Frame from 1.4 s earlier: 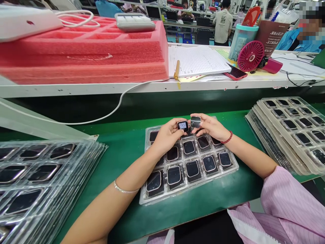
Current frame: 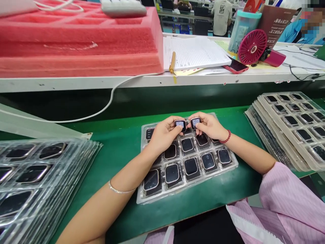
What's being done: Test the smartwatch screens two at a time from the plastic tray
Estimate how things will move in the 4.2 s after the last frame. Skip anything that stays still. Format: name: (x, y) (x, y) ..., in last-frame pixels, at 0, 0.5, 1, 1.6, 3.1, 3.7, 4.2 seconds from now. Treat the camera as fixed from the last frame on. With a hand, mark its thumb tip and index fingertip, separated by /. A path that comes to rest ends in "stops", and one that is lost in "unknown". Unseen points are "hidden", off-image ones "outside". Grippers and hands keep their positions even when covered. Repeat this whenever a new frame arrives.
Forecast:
left hand: (187, 128)/(186, 123) (186, 128)/(186, 124) (186, 130)/(184, 123) (184, 130)/(182, 117) (184, 126)/(186, 123) (184, 126)/(187, 123) (184, 129)/(183, 121)

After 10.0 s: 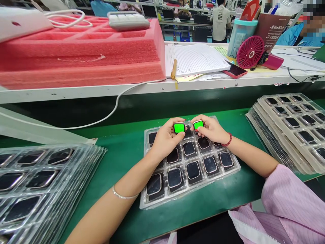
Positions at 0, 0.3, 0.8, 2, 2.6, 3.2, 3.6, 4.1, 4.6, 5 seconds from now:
smartwatch with pink metal case: (179, 127) (179, 126) (179, 126) (179, 127) (170, 116) (181, 126) (182, 127) stops
smartwatch with pink metal case: (198, 125) (197, 126) (199, 127) (195, 127) (203, 112) (199, 125) stops
left hand: (186, 132)/(184, 122) (184, 133)/(183, 120) (183, 133)/(183, 119) (185, 133)/(184, 120) (164, 110)/(181, 118) (186, 130)/(185, 119) (186, 132)/(186, 121) (186, 132)/(186, 123) (186, 130)/(186, 125) (186, 134)/(187, 124)
right hand: (197, 130)/(191, 124) (198, 133)/(190, 123) (196, 134)/(191, 127) (197, 133)/(188, 123) (207, 106)/(193, 118) (195, 132)/(192, 122) stops

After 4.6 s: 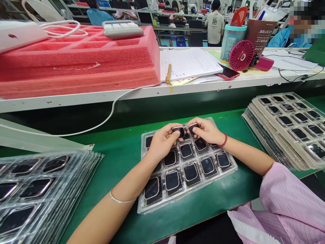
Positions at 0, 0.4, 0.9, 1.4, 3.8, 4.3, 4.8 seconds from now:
smartwatch with pink metal case: (178, 132) (179, 131) (179, 131) (168, 237) hidden (176, 136) (178, 129)
smartwatch with pink metal case: (194, 129) (194, 128) (195, 128) (194, 125) (203, 125) (193, 133) (192, 128)
right hand: (192, 131)/(187, 127) (192, 133)/(187, 126) (194, 134)/(186, 126) (195, 119)/(188, 117) (207, 136)/(196, 118) (193, 139)/(185, 130) (193, 133)/(187, 120)

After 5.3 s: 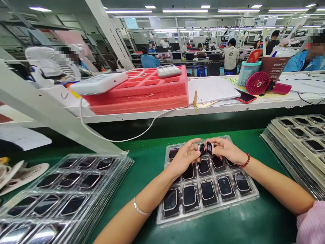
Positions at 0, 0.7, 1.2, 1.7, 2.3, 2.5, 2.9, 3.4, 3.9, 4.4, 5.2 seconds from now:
smartwatch with pink metal case: (174, 174) (174, 174) (174, 174) (174, 174) (174, 174) (175, 174) (198, 152) (195, 146) (202, 149) (198, 147) (199, 150)
smartwatch with pink metal case: hidden hidden hidden hidden (224, 142) (224, 142) (214, 142) (209, 142) (211, 145) (210, 143) (212, 147)
left hand: (204, 151)/(202, 140) (205, 154)/(203, 144) (203, 151)/(202, 142) (202, 152)/(200, 143) (185, 156)/(183, 158) (175, 174)/(173, 171) (201, 146)/(197, 142) (199, 146)/(197, 137) (201, 146)/(197, 134) (200, 152)/(200, 140) (202, 151)/(202, 145)
right hand: (209, 152)/(205, 143) (210, 152)/(205, 144) (210, 151)/(205, 141) (211, 147)/(208, 142) (225, 140)/(225, 140) (226, 147)/(225, 141) (212, 143)/(212, 140) (211, 143)/(204, 137) (214, 147)/(206, 140) (211, 148)/(204, 138) (209, 150)/(205, 145)

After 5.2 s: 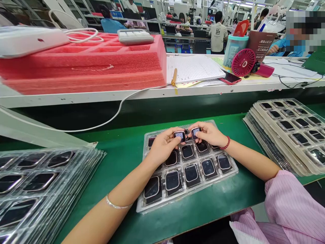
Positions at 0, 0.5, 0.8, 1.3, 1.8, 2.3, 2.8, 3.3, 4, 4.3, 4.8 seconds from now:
left hand: (185, 137)/(184, 131) (185, 137)/(184, 132) (184, 137)/(183, 132) (184, 136)/(185, 133) (183, 138)/(182, 131) (183, 138)/(180, 130) (184, 137)/(182, 125) (183, 141)/(184, 129) (184, 137)/(185, 133) stops

